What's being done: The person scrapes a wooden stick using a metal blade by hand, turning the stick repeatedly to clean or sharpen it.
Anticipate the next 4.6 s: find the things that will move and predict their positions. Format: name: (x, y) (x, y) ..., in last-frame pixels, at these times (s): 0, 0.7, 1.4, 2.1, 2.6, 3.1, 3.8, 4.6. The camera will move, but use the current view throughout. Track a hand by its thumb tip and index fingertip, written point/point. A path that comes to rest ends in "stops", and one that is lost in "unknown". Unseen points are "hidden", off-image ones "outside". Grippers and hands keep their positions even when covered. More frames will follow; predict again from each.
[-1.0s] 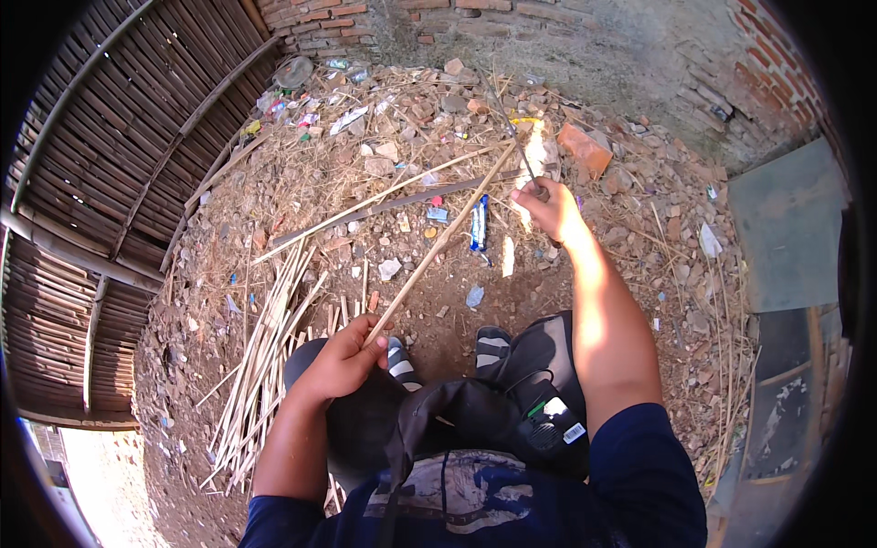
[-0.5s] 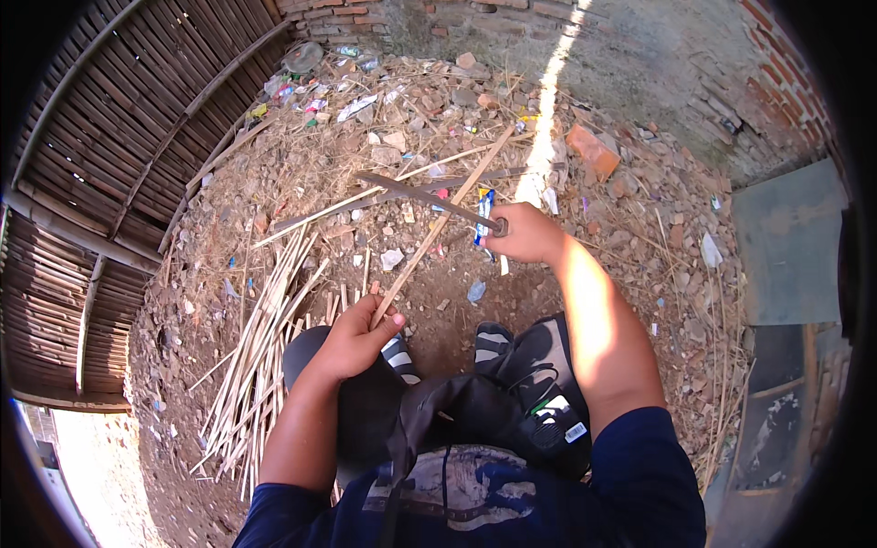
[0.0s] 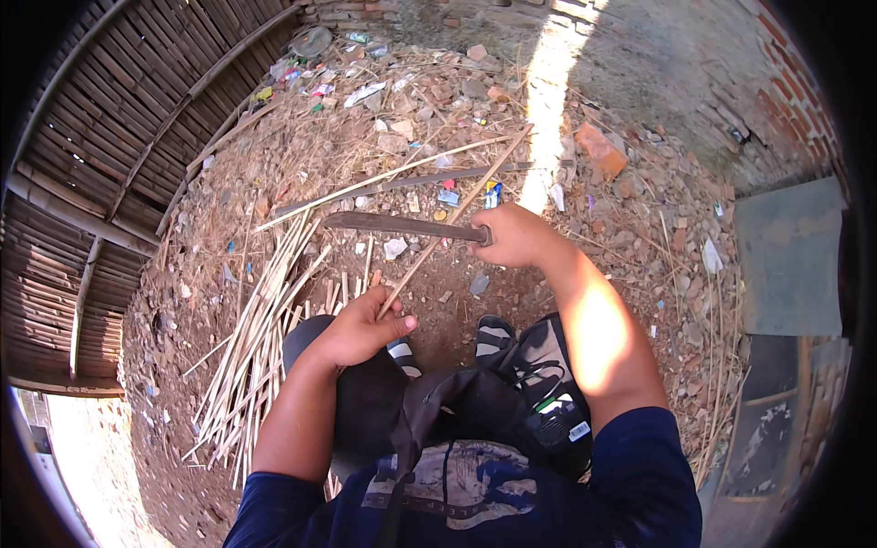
long metal blade: (408, 226) (439, 182) (465, 153) (409, 215) (447, 170) (438, 176) (448, 164) (475, 147)
right hand: (477, 251)/(483, 232) (489, 241)/(493, 227) (499, 229)/(502, 224) (474, 248)/(485, 237) (498, 232)/(501, 222) (492, 240)/(496, 224) (505, 232)/(507, 221) (515, 227)/(519, 221)

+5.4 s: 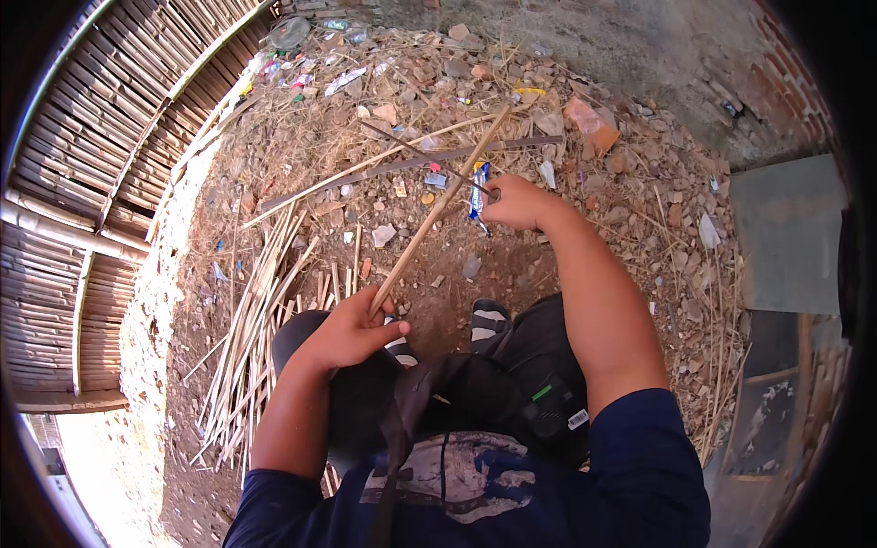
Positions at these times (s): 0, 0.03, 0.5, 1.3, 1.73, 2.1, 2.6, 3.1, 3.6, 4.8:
wooden stick: (438, 207) (440, 205) (444, 207) (444, 205) (441, 204) (443, 202) (445, 204) (453, 206) (463, 218) (462, 217)
long metal blade: (426, 156) (425, 155) (412, 181) (421, 164) (424, 161) (448, 125) (427, 151) (424, 177) (483, 130) (476, 140)
left hand: (409, 329)/(392, 315) (408, 330)/(392, 315) (409, 332)/(393, 317) (407, 335)/(391, 316) (404, 338)/(391, 318) (402, 337)/(388, 317) (397, 338)/(389, 317) (401, 341)/(391, 322) (410, 347)/(398, 330) (407, 349)/(400, 327)
right hand: (484, 218)/(492, 210) (483, 219)/(491, 210) (482, 224)/(493, 214) (487, 216)/(498, 206) (492, 208)/(499, 199) (493, 200)/(501, 194) (493, 204)/(495, 190) (501, 211)/(496, 194) (526, 201)/(525, 185) (527, 203)/(528, 197)

